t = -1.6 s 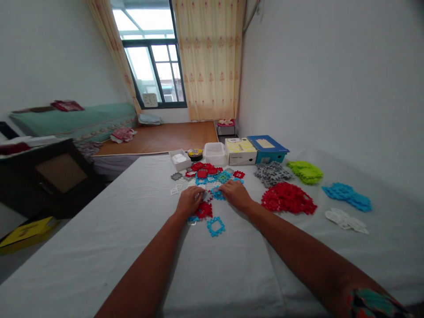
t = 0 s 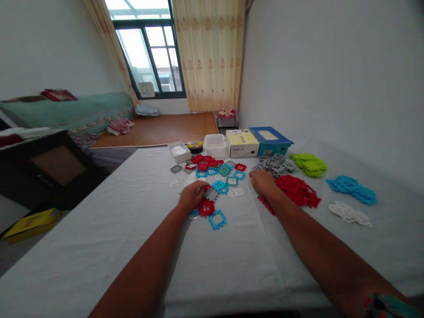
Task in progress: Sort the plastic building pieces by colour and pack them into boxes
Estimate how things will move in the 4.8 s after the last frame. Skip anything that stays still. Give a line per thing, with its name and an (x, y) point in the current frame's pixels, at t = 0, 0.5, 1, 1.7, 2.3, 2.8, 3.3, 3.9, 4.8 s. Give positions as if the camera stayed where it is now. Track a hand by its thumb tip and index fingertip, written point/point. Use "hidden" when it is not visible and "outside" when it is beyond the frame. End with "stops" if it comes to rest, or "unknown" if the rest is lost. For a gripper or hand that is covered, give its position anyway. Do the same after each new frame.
red square lattice piece: (207, 208) (207, 208) (206, 209) (244, 189) (273, 190) hidden hidden hidden hidden
left hand: (202, 189)/(209, 186) (203, 189)/(209, 186) (198, 186)/(204, 182) (199, 188)/(205, 184) (198, 187)/(204, 184) (200, 191)/(208, 186) (191, 184)/(197, 179) (182, 164)/(183, 168) (208, 162)/(203, 160)
right hand: (252, 178)/(251, 179) (252, 175)/(248, 172) (211, 214)/(208, 204) (246, 185)/(244, 183) (269, 175)/(266, 175) (213, 168)/(212, 163) (203, 178)/(201, 171) (228, 210)/(218, 209) (232, 208)/(225, 212)

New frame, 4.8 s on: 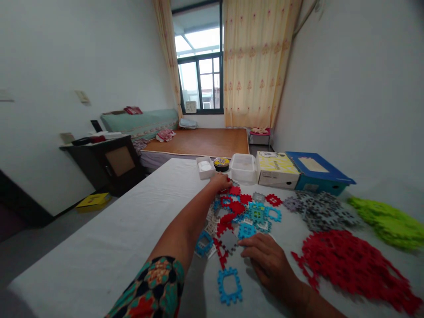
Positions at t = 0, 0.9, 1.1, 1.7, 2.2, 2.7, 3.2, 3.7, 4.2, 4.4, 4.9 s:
blue square frame piece: (273, 214) (273, 214) (273, 214) (273, 214) (273, 214) (273, 214) (273, 214) (276, 215) (280, 217) (286, 209) outside
left hand: (232, 183)/(227, 179) (272, 206)/(274, 204) (258, 201)/(256, 201) (219, 207)/(222, 202) (212, 205)/(215, 204) (214, 208)/(216, 207) (214, 207)/(215, 205) (213, 210)/(216, 209) stops
right hand: (254, 256)/(243, 259) (249, 265)/(241, 265) (245, 273)/(238, 270) (244, 243)/(237, 236) (251, 240)/(248, 225) (275, 218)/(270, 214) outside (265, 225)/(263, 212) (266, 226)/(262, 221) (289, 211)/(286, 204) outside

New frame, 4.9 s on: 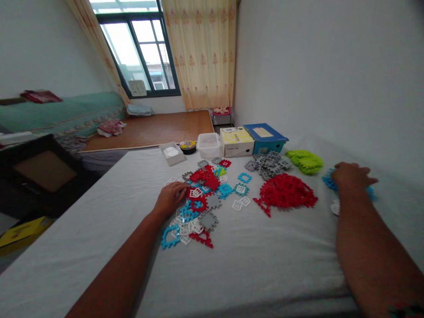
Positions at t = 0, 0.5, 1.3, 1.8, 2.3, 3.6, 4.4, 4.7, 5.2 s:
blue square frame piece: hidden hidden (193, 189) (217, 201) (312, 165) hidden hidden hidden hidden
blue square frame piece: hidden hidden (188, 213) hidden hidden (192, 203) (221, 203) (222, 202) (224, 200)
left hand: (186, 190)/(189, 189) (186, 201)/(198, 196) (187, 190)/(188, 191) (209, 205)/(212, 203) (199, 199)/(203, 195) (185, 208)/(187, 209) (210, 208)/(215, 204) (205, 211)/(210, 202) (186, 199)/(193, 193)
right hand: (335, 164)/(332, 165) (251, 178)/(244, 174) (236, 193)/(229, 191) (223, 205)/(216, 199) (317, 160)/(315, 157) (228, 207)/(221, 205) (226, 203)/(221, 197) (227, 201)/(223, 196) (230, 198)/(226, 192)

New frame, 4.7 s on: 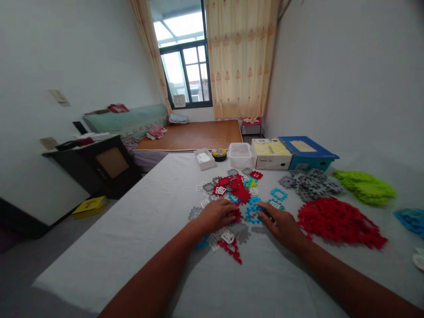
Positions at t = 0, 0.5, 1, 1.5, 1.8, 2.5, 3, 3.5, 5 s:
blue square frame piece: (254, 214) (257, 212) (258, 209) (280, 192) (398, 197) hidden hidden hidden hidden
light blue solid square piece: (275, 203) (275, 203) (275, 203) (275, 203) (275, 203) (275, 203) (273, 200) (275, 205) outside
left hand: (235, 218)/(240, 211) (216, 203)/(223, 198) (226, 211)/(226, 204) (224, 208)/(225, 202) stops
right hand: (260, 213)/(254, 207) (263, 211)/(258, 204) (264, 208)/(258, 200) (284, 192)/(281, 188) (409, 194)/(409, 192) (284, 201)/(280, 196) (278, 203)/(274, 201) (281, 199)/(274, 194) outside

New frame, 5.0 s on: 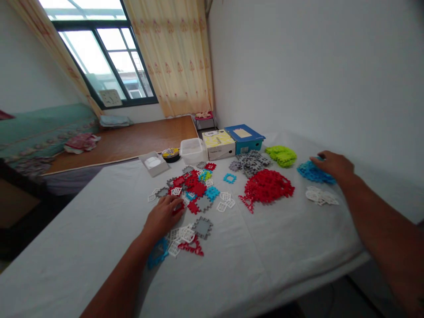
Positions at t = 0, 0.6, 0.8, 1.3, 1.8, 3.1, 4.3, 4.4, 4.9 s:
blue plastic piece: (212, 193) (211, 198) (210, 199) (209, 204) (221, 193) hidden hidden hidden hidden
blue square frame piece: (230, 178) (230, 178) (230, 178) (230, 178) (230, 178) (229, 180) (275, 161) (299, 155) hidden
right hand: (309, 158)/(317, 157) (215, 204)/(206, 195) (214, 205)/(207, 199) (214, 212)/(210, 208) (224, 190)/(218, 187) (233, 184)/(229, 181) (281, 156)/(275, 154) (307, 151)/(302, 149) (287, 159)/(284, 156)

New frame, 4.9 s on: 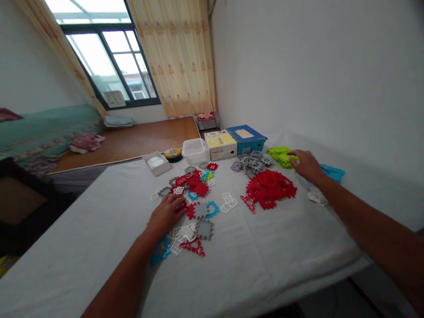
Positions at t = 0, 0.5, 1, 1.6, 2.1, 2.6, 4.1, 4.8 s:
blue rounded frame piece: (211, 209) (209, 214) (218, 201) (313, 162) hidden hidden hidden hidden
small blue plastic piece: hidden hidden (204, 176) (204, 176) (204, 176) (203, 178) (319, 161) hidden
left hand: (185, 208)/(187, 201) (185, 211)/(187, 203) (185, 211)/(187, 203) (184, 208)/(186, 200) (185, 208)/(187, 202) (187, 209)/(187, 211) (187, 207)/(187, 204) (184, 210)/(187, 197)
right hand: (290, 160)/(286, 156) (211, 222)/(207, 210) (216, 203)/(217, 204) (313, 156)/(313, 159) (292, 158)/(289, 155) (210, 182)/(201, 176) (317, 160)/(313, 162) (218, 202)/(210, 200)

